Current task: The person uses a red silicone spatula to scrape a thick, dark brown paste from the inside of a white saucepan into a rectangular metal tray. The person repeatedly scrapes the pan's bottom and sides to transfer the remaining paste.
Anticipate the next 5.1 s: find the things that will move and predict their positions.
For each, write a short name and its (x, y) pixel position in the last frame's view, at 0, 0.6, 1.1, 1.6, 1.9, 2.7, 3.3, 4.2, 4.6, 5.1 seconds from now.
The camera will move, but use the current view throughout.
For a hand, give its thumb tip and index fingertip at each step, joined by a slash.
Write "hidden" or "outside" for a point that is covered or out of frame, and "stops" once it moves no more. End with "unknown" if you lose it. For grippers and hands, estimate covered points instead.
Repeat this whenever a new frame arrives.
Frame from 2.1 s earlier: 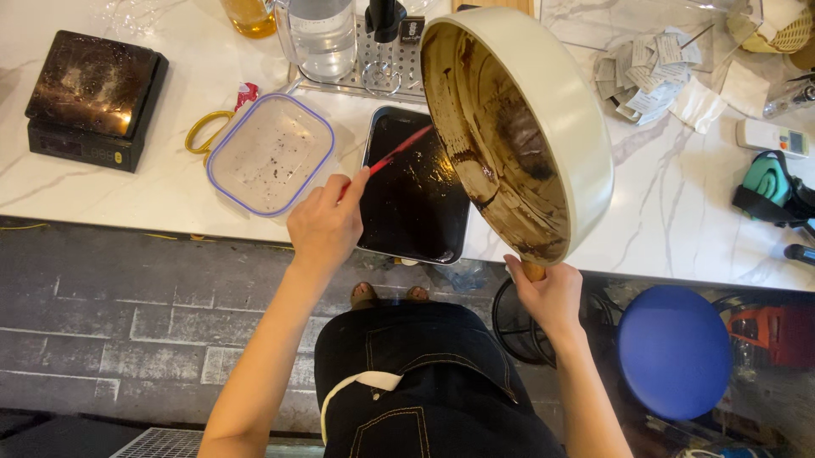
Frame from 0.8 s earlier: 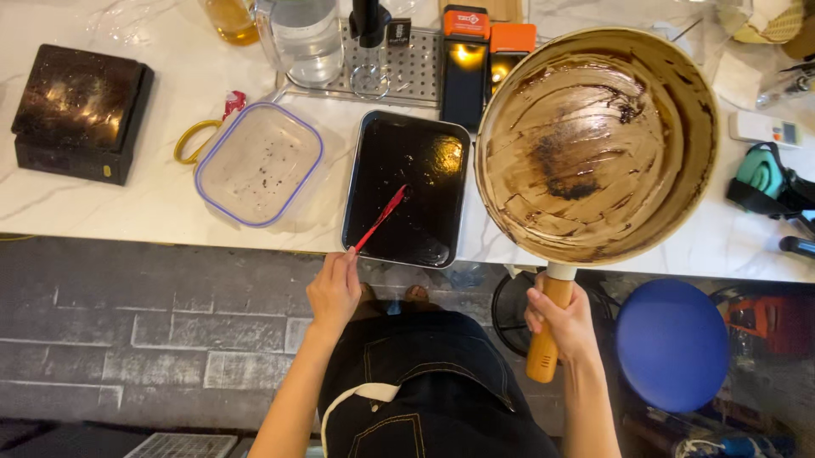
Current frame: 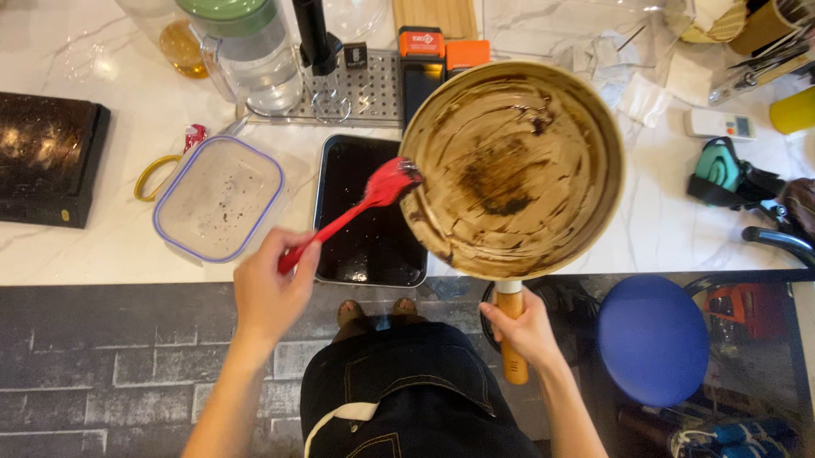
white saucepan with wooden handle: (512, 174) (477, 192) (472, 180) (517, 166) (541, 166) (522, 165) (531, 193) (447, 128) (531, 176) (507, 173)
red silicone spatula: (350, 214) (441, 139) (491, 213) (342, 214) (348, 249) (344, 261) (346, 247) (336, 257) (337, 262) (353, 260)
left hand: (313, 246)/(306, 239) (389, 154)/(385, 148) (441, 223)/(457, 209) (290, 243)/(289, 235) (317, 289)/(317, 282) (323, 292)/(320, 285) (321, 285)/(322, 274) (333, 288)/(319, 268) (311, 293)/(315, 290) (338, 299)/(334, 287)
right hand: (482, 307)/(495, 305) (475, 313)/(488, 307) (470, 307)/(484, 302) (487, 297)/(500, 297) (496, 295)/(508, 294) (486, 300)/(498, 298) (503, 327)/(512, 324) (437, 317)/(446, 308) (477, 318)/(491, 316) (492, 302)/(504, 300)

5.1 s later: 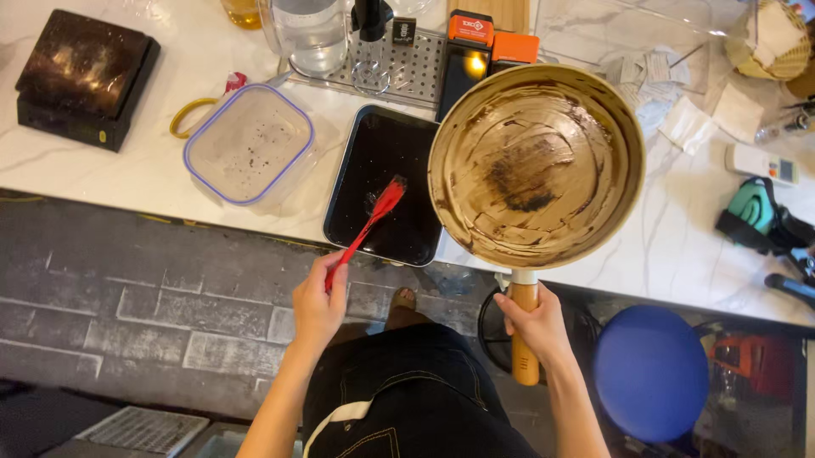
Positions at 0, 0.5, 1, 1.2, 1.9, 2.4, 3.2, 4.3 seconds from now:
white saucepan with wooden handle: (535, 170) (502, 142) (515, 132) (519, 132) (520, 111) (523, 109) (522, 105) (458, 116)
red silicone spatula: (364, 232) (410, 232) (372, 247) (354, 234) (396, 226) (383, 211) (395, 205) (411, 144)
left hand: (343, 268)/(341, 256) (382, 265)/(380, 250) (331, 280)/(331, 265) (320, 267)/(326, 256) (364, 259)/(365, 244) (358, 253)/(352, 237) (359, 238)/(380, 244) (374, 154)/(373, 142)
right hand: (496, 297)/(508, 298) (484, 284)/(500, 285) (482, 278)/(497, 280) (480, 276)/(494, 280) (478, 270)/(495, 274) (477, 267)/(495, 271) (478, 263)/(496, 269) (484, 253)/(504, 238)

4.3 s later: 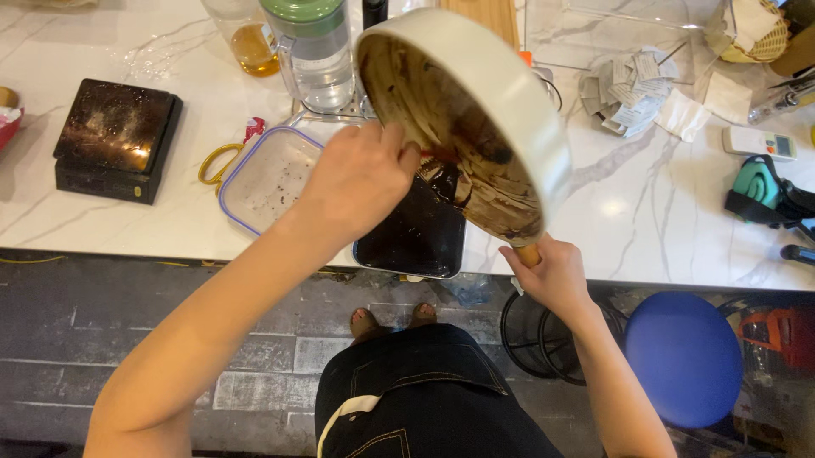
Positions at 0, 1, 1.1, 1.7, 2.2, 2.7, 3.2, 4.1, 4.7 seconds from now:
white saucepan with wooden handle: (463, 127) (455, 125) (455, 125) (456, 110) (447, 108) (472, 95) (472, 130) (469, 119) (543, 119)
red silicone spatula: (430, 153) (380, 141) (364, 130) (400, 173) (400, 197) (386, 226) (378, 193) (393, 216) (387, 251)
left hand: (398, 165)/(397, 155) (335, 164)/(337, 150) (324, 163)/(323, 146) (363, 204)/(369, 184) (363, 217)/(369, 202) (348, 246)/(353, 231) (340, 219)/(345, 202) (352, 239)/(362, 222) (359, 285)/(363, 267)
right hand: (503, 249)/(519, 233) (503, 243)/(521, 234) (502, 243)/(521, 232) (495, 243)/(516, 231) (483, 240)/(506, 228) (486, 229)/(508, 219) (511, 249)/(531, 238) (492, 244)/(513, 236) (512, 252)/(531, 254)

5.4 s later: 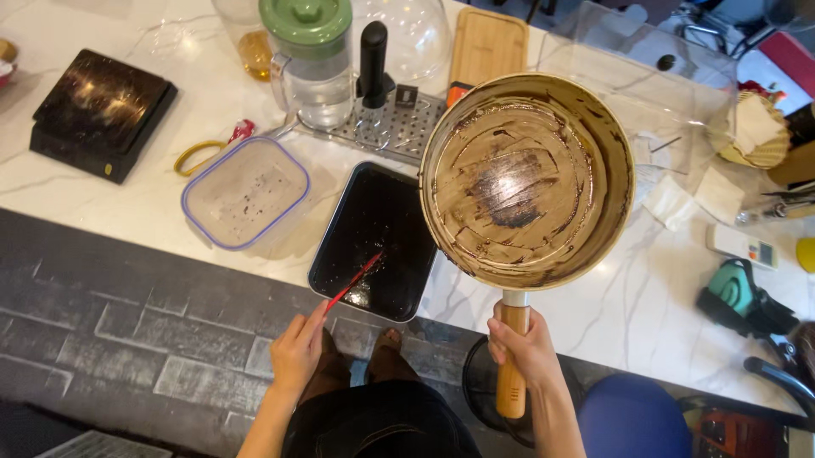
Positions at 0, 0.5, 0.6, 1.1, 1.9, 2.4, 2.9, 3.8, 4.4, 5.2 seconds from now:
white saucepan with wooden handle: (526, 186) (516, 184) (515, 185) (482, 205) (435, 208) (440, 204) (435, 202) (427, 190) (451, 172) (441, 172)
red silicone spatula: (352, 282) (357, 271) (355, 273) (374, 199) (413, 252) (446, 298) (426, 284) (422, 296) (416, 281) (375, 267)
left hand: (322, 320)/(325, 301) (329, 307)/(330, 288) (327, 306)/(328, 289) (318, 214)/(324, 203) (445, 281)/(438, 270) (402, 310)/(393, 298) (389, 287)/(388, 273) (379, 321)/(373, 308) (364, 321)/(367, 293) (340, 302)/(351, 271)
right hand: (488, 322)/(499, 324) (482, 320)/(489, 319) (475, 321)/(484, 320) (450, 330)/(465, 329) (447, 337)/(461, 326) (448, 331)/(464, 321) (446, 329)/(462, 316) (447, 318)/(466, 308) (444, 307)/(464, 290) (444, 302)/(466, 295)

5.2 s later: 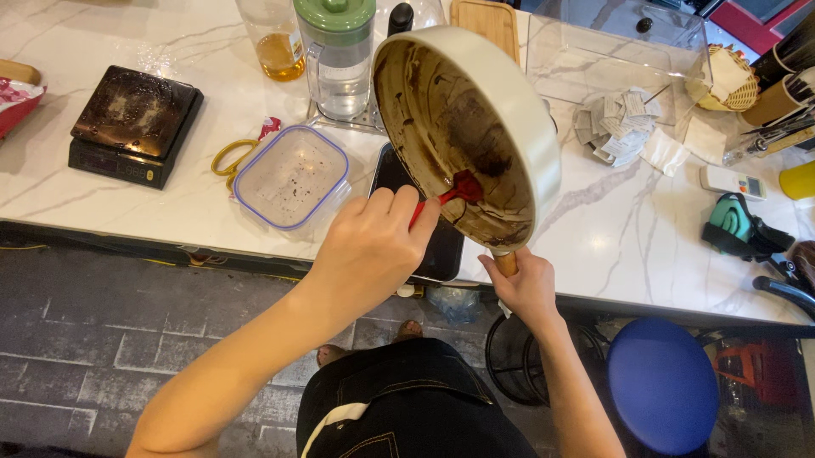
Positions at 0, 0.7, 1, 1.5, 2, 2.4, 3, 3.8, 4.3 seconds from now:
white saucepan with wooden handle: (467, 137) (483, 137) (501, 128) (488, 118) (466, 114) (467, 108) (509, 100) (575, 140) (555, 150)
red silicone spatula: (444, 198) (364, 93) (402, 155) (424, 194) (427, 207) (434, 224) (437, 220) (385, 245) (382, 240)
left hand: (414, 235)/(424, 205) (315, 109)/(334, 94) (363, 183)/(371, 166) (387, 224)/(392, 206) (391, 232)/(396, 216) (402, 244)/(408, 228) (388, 248)/(415, 249) (356, 282)/(361, 261) (355, 274)/(360, 256)
right hand: (482, 258)/(500, 250) (485, 261)/(504, 261) (486, 260)/(503, 249) (483, 252)/(499, 245) (480, 243)/(498, 234) (480, 238)/(497, 224) (476, 227)/(494, 227) (498, 256)/(517, 260) (497, 259)/(514, 264)

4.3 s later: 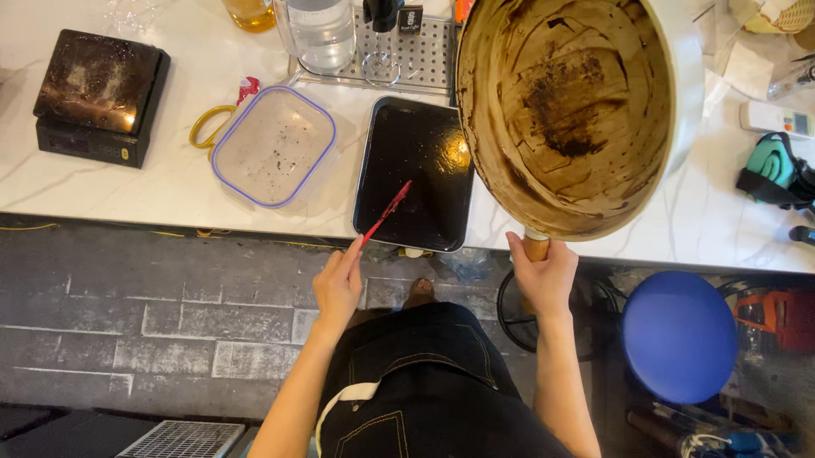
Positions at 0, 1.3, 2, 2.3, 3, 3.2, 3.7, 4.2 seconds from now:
white saucepan with wooden handle: (577, 104) (541, 112) (498, 116) (490, 119) (514, 100) (531, 97) (557, 94) (539, 95)
red silicone spatula: (383, 216) (388, 224) (387, 222) (394, 222) (422, 208) (418, 217) (379, 222) (408, 195)
left hand: (357, 255)/(360, 237) (357, 266)/(362, 245) (357, 262)/(360, 244) (358, 257)/(362, 240) (389, 243)/(392, 227) (382, 251)/(387, 233) (353, 263)/(352, 243) (385, 231)/(385, 211)
right hand: (509, 234)/(528, 238) (497, 241)/(516, 237) (489, 243)/(507, 236) (485, 243)/(502, 239) (477, 252)/(494, 246) (484, 247)/(502, 244) (494, 240)/(512, 245) (489, 247)/(509, 246)

